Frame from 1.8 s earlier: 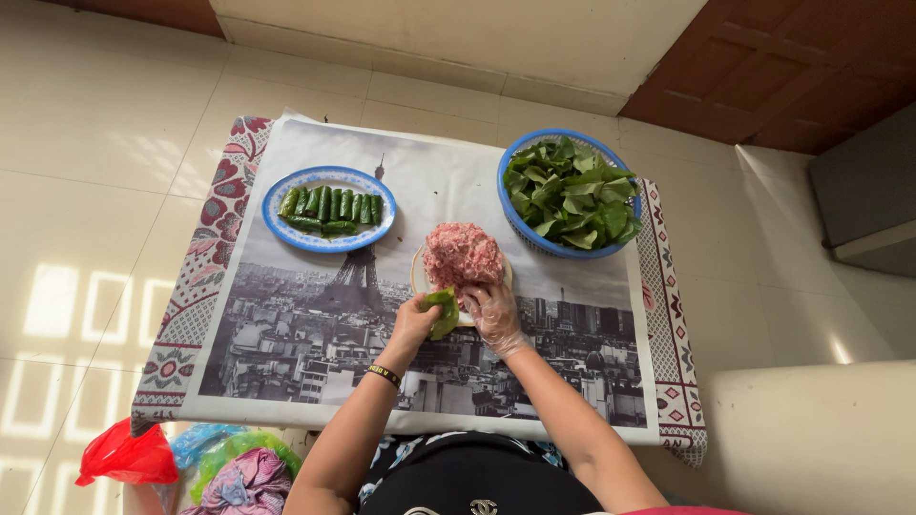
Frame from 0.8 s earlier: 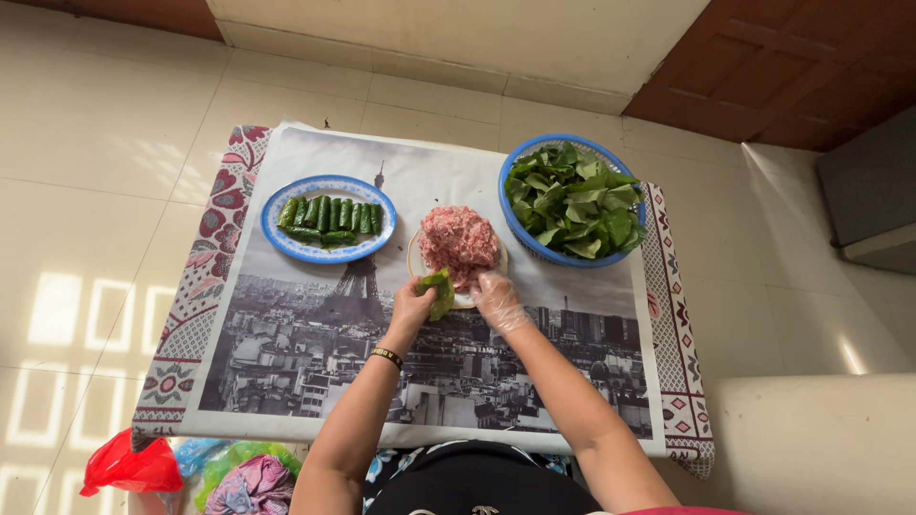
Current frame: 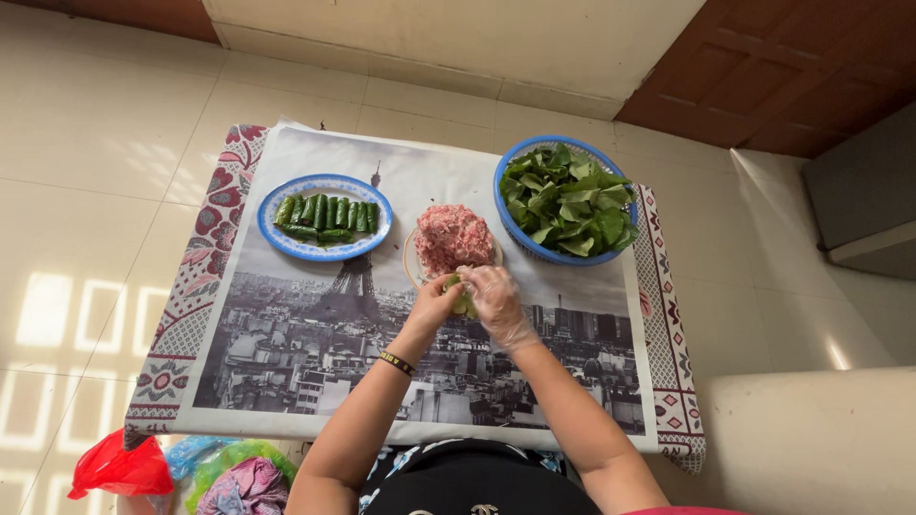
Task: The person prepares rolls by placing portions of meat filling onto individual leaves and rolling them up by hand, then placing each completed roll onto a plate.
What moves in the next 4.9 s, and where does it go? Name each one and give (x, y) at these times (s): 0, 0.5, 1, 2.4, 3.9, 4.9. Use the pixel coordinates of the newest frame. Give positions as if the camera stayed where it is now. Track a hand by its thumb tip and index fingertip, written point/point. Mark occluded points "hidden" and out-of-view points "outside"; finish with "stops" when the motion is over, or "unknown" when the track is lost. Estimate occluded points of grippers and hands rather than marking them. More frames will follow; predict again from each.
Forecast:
light green leaf (roll wrapper): (457, 295) (435, 274) (429, 286) (454, 295) (440, 288) (456, 313)
portion of pink minced meat: (461, 275) (435, 259) (428, 270) (455, 273) (437, 273) (454, 286)
left hand: (463, 284)/(469, 280) (431, 260)/(433, 256) (425, 273)/(426, 267) (450, 275)/(456, 272) (436, 280)/(438, 264) (459, 293)/(461, 278)
right hand: (459, 282)/(458, 268) (481, 269)/(477, 261) (466, 284)/(469, 283) (464, 283)/(465, 256) (455, 302)/(467, 268) (463, 297)/(455, 279)

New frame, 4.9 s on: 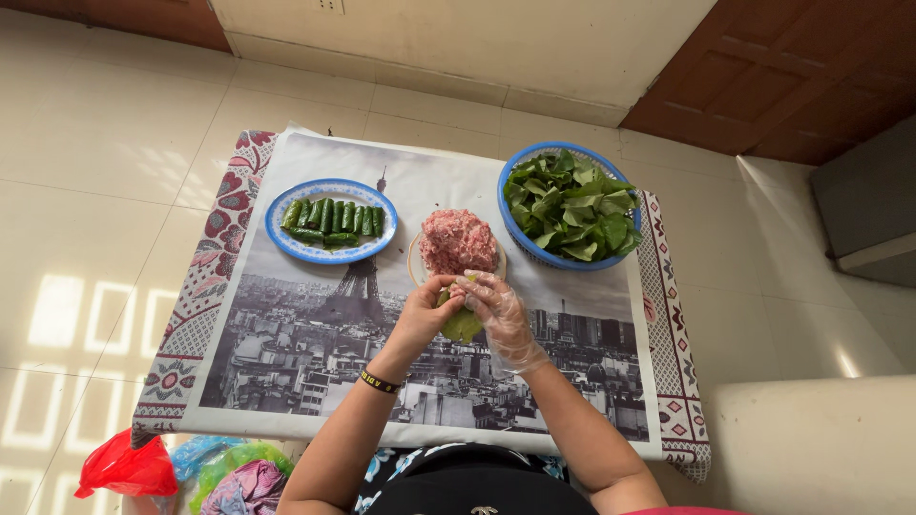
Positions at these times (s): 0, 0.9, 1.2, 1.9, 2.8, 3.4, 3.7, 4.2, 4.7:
light green leaf (roll wrapper): (459, 316) (477, 307) (478, 293) (477, 292) (453, 299) (410, 278) (329, 250) (330, 246) (335, 245)
left hand: (463, 297)/(465, 282) (465, 296)/(471, 290) (472, 299)/(474, 288) (471, 302)/(469, 299) (463, 304)/(461, 298) (406, 279)/(410, 283) (326, 243)/(324, 249) (325, 244)/(301, 245) (342, 249)/(336, 250)
right hand: (467, 301)/(459, 283) (462, 309)/(458, 288) (479, 296)/(475, 285) (484, 295)/(483, 292) (475, 291)/(473, 296) (423, 310)/(420, 299) (427, 330)/(422, 316) (425, 334)/(420, 320) (433, 334)/(428, 322)

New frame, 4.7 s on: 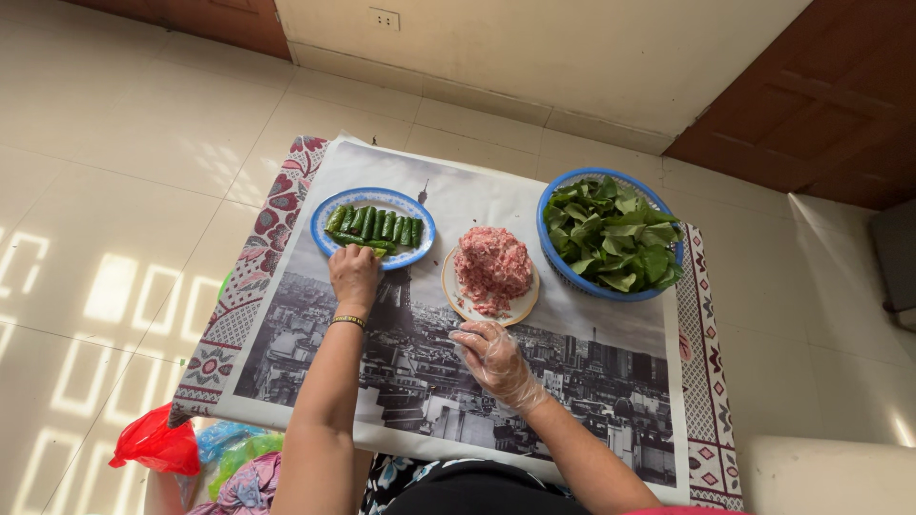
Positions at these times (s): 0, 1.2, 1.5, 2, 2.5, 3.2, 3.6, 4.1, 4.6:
small dark green leaf: hidden (589, 244) (563, 270) (526, 313) (525, 306) (515, 315) hidden hidden hidden
left hand: (377, 257)/(371, 257) (474, 295)/(472, 287) (533, 312)/(540, 296) (525, 318)/(518, 319) (525, 313)/(521, 311) (524, 316)/(523, 302) (522, 317)/(524, 304) (523, 317)/(525, 310) (510, 314)/(514, 308)
right hand: (459, 349)/(456, 337) (595, 242)/(599, 240) (582, 267)/(582, 268) (543, 319)/(556, 294) (526, 324)/(529, 311) (531, 312)/(531, 306) (574, 227)/(590, 218) (620, 261)/(614, 259) (613, 237)/(620, 214)

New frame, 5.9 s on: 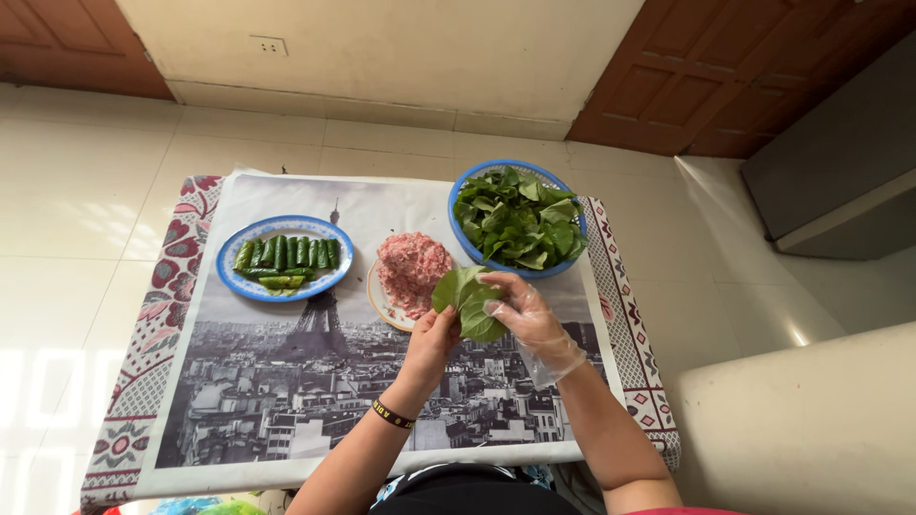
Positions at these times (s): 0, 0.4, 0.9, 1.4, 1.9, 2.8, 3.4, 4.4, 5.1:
large green leaf (roll wrapper): (469, 302) (462, 312) (459, 295) (437, 297) (436, 298) (420, 309) (421, 311) (423, 312) (402, 339)
left hand: (452, 302)/(460, 318) (442, 319)/(471, 327) (446, 308)/(459, 305) (431, 306)/(445, 302) (426, 307)/(438, 306) (414, 306)/(427, 301) (413, 300)/(433, 310) (415, 307)/(419, 296) (401, 335)/(402, 331)
right hand: (488, 307)/(480, 283) (469, 315)/(472, 281) (470, 314)/(490, 271) (452, 304)/(454, 277) (445, 298)/(442, 286) (433, 316)/(430, 288) (424, 331)/(419, 304) (429, 306)/(428, 311) (418, 347)/(422, 351)

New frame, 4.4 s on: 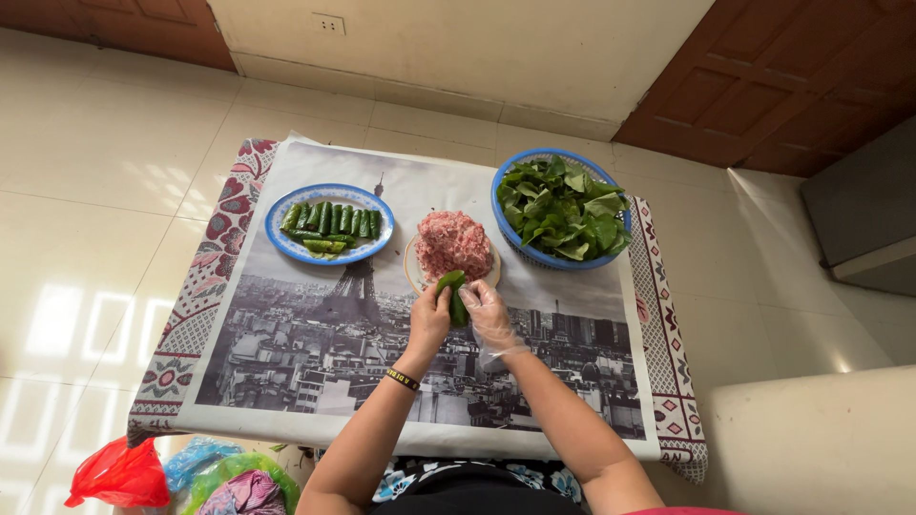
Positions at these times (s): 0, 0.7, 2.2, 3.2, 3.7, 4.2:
large green leaf (roll wrapper): (454, 295) (430, 319) (446, 313) (449, 309) (443, 301) (440, 302)
left hand: (447, 288)/(451, 278) (429, 316)/(431, 312) (444, 302)/(449, 291) (444, 303)/(450, 281) (447, 292)/(449, 279) (449, 288)/(446, 279)
right hand: (461, 289)/(459, 295) (445, 329)/(449, 333) (445, 291)/(442, 277) (451, 293)/(450, 275) (468, 286)/(464, 267) (459, 290)/(457, 282)

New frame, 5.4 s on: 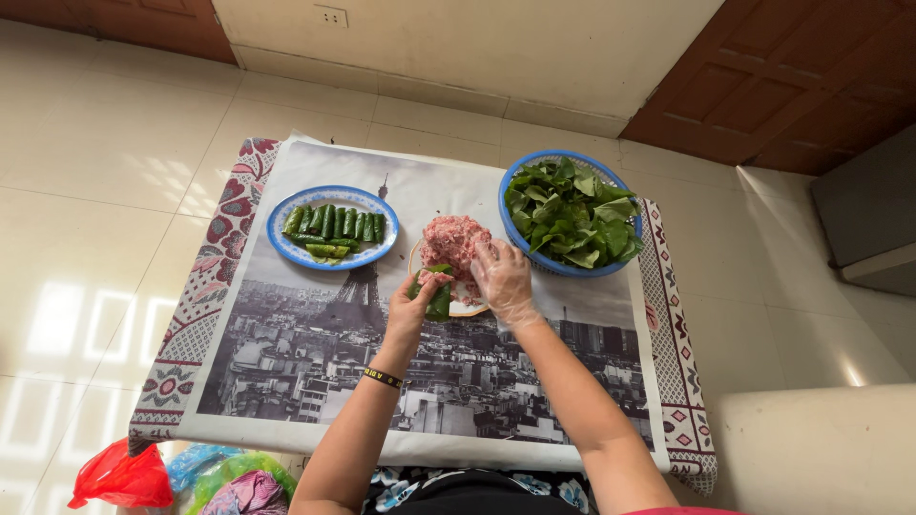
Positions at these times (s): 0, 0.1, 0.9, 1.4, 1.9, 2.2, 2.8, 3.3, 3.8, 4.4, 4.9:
large green leaf (roll wrapper): (437, 292) (436, 292) (457, 312) (485, 292) (485, 294) (484, 296) (479, 295) (461, 295) (427, 310) (354, 253) (351, 253)
portion of pink minced meat: (437, 278) (436, 278) (453, 291) hidden hidden hidden hidden hidden hidden hidden hidden
left hand: (434, 279)/(439, 274) (433, 280)/(441, 275) (453, 294)/(458, 281) (475, 322)/(472, 287) (478, 304)/(479, 295) (478, 304)/(475, 300) (484, 307)/(471, 299) (464, 300)/(461, 300) (439, 315)/(435, 308) (339, 261)/(336, 244) (345, 258)/(345, 244)
right hand: (473, 260)/(478, 245) (473, 273)/(476, 247) (475, 299)/(467, 285) (488, 302)/(485, 294) (489, 304)/(489, 293) (491, 305)/(490, 295) (488, 298)/(487, 299) (475, 298)/(478, 299) (450, 300)/(451, 299) (378, 258)/(377, 253) (369, 250)/(361, 248)

